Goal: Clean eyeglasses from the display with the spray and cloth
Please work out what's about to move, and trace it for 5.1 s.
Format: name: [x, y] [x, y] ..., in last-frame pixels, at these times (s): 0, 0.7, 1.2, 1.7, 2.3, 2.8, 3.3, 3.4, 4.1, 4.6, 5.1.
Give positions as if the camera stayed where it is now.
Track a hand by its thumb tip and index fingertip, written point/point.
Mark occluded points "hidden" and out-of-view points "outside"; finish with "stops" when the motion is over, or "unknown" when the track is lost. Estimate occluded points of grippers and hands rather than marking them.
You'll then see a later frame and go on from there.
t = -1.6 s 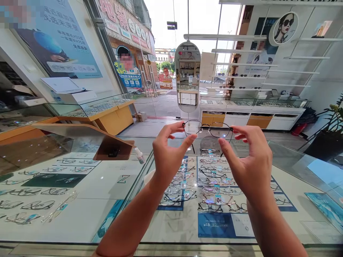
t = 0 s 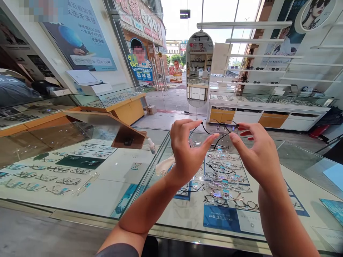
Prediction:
black round-rimmed eyeglasses: [220, 128] [215, 121] [216, 119] [216, 119] [217, 120] [217, 122] [215, 116] [215, 116] [215, 122] stops
left hand: [217, 134]/[203, 123] [207, 124]/[196, 114] [207, 124]/[196, 112] [208, 125]/[196, 115] [211, 127]/[197, 117] [211, 128]/[198, 116] [206, 122]/[195, 112] [206, 123]/[194, 113] [211, 132]/[193, 119] [208, 127]/[193, 112] [207, 129]/[192, 113]
right hand: [231, 133]/[236, 126] [233, 135]/[236, 123] [231, 136]/[236, 119] [231, 136]/[236, 118] [232, 136]/[236, 118] [230, 136]/[235, 120] [228, 139]/[235, 113] [228, 138]/[234, 112] [243, 124]/[238, 118] [246, 128]/[246, 125] [245, 130]/[246, 125]

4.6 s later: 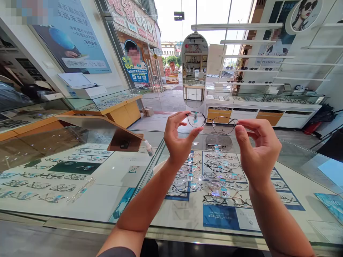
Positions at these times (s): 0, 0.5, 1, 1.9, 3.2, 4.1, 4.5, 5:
black round-rimmed eyeglasses: [211, 122] [211, 122] [215, 126] [215, 130] [215, 135] [209, 129] [199, 142] [196, 144]
left hand: [203, 128]/[188, 113] [202, 129]/[186, 115] [208, 132]/[196, 116] [212, 138]/[209, 120] [209, 140]/[206, 120] [211, 132]/[206, 135] [195, 139]/[194, 142] [191, 143]/[191, 144]
right hand: [238, 127]/[238, 125] [237, 129]/[238, 124] [241, 130]/[237, 127] [223, 134]/[220, 137] [217, 135]/[214, 138] [208, 139]/[207, 136] [217, 135]/[217, 135] [215, 136]/[216, 136]

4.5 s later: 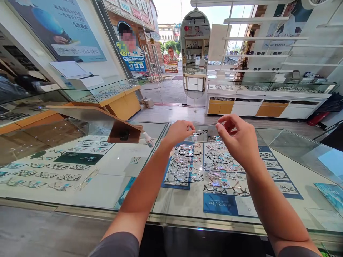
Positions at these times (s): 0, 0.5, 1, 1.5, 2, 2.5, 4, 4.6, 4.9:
black round-rimmed eyeglasses: [199, 133] [196, 135] [196, 133] [194, 141] [193, 142] [193, 142] hidden hidden hidden
thin metal-framed eyeglasses: hidden hidden hidden hidden hidden [196, 122] [211, 124] [207, 121] [193, 110]
left hand: [195, 131]/[194, 133] [191, 135]/[191, 136] [192, 133]/[192, 134] [191, 140]/[190, 141] [188, 137]/[192, 138] [192, 126]/[195, 126] [212, 126]/[210, 129] [206, 119]/[204, 124] [190, 107]/[189, 111]

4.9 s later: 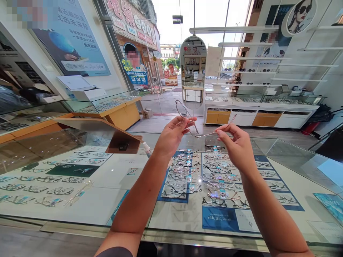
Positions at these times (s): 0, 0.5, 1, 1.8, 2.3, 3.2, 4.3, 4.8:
thin metal-framed eyeglasses: [192, 123] [200, 127] [200, 126] [201, 130] [203, 130] [211, 129] [204, 157] [208, 157]
left hand: [189, 120]/[188, 123] [201, 127]/[198, 131] [204, 128]/[200, 134] [204, 130]/[200, 135] [207, 131]/[203, 136] [209, 136]/[209, 138] [200, 162]/[200, 157] [158, 145]/[150, 143]
right hand: [217, 131]/[216, 134] [208, 141]/[204, 139] [206, 145]/[201, 138] [210, 141]/[207, 124] [207, 139]/[204, 132] [205, 139]/[201, 136] [202, 165]/[198, 165] [207, 161]/[203, 160]

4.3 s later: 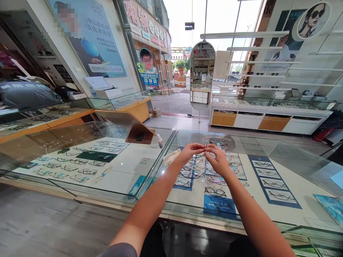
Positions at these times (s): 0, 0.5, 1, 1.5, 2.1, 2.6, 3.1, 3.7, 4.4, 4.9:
thin metal-framed eyeglasses: [207, 147] [210, 147] [214, 143] [203, 151] [204, 153] [207, 149] [204, 150] [203, 151] stops
small white spray bottle: [160, 141] [158, 137] [171, 135] [193, 146] [196, 149] [199, 152] [172, 135] [159, 140] stops
left hand: [204, 150]/[204, 147] [169, 136]/[163, 134] [178, 135]/[176, 138] [192, 138]/[197, 151] [200, 145]/[198, 153] [205, 150]/[200, 157] [174, 137]/[173, 136] [164, 144]/[162, 143] [171, 134]/[176, 136] [179, 149]/[176, 151]
right hand: [205, 152]/[202, 153] [209, 150]/[206, 150] [213, 147]/[209, 147] [207, 150]/[201, 152] [205, 151]/[199, 154] [212, 145]/[205, 148] stops

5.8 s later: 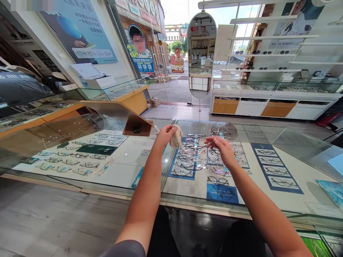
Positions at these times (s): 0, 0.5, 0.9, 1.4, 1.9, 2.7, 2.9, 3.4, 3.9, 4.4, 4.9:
beige cleaning cloth: [176, 136] [193, 141] [195, 141] [194, 140] [198, 142] stops
left hand: [178, 127]/[177, 128] [193, 131]/[195, 134] [198, 138]/[200, 135] [197, 136]/[198, 136] [205, 143]/[203, 141] [205, 137]/[203, 143] [201, 134]/[202, 141] [202, 142]/[203, 139] [204, 137]/[199, 143] [203, 141]/[203, 141] [202, 135]/[199, 143]
right hand: [213, 138]/[206, 140] [209, 144]/[201, 148] [208, 144]/[200, 149] [206, 146]/[200, 152] [206, 146]/[200, 153] [204, 148]/[199, 158] [205, 147]/[200, 155] [207, 145]/[203, 151] [203, 149]/[201, 157] [208, 146]/[204, 152] [202, 149]/[201, 156]

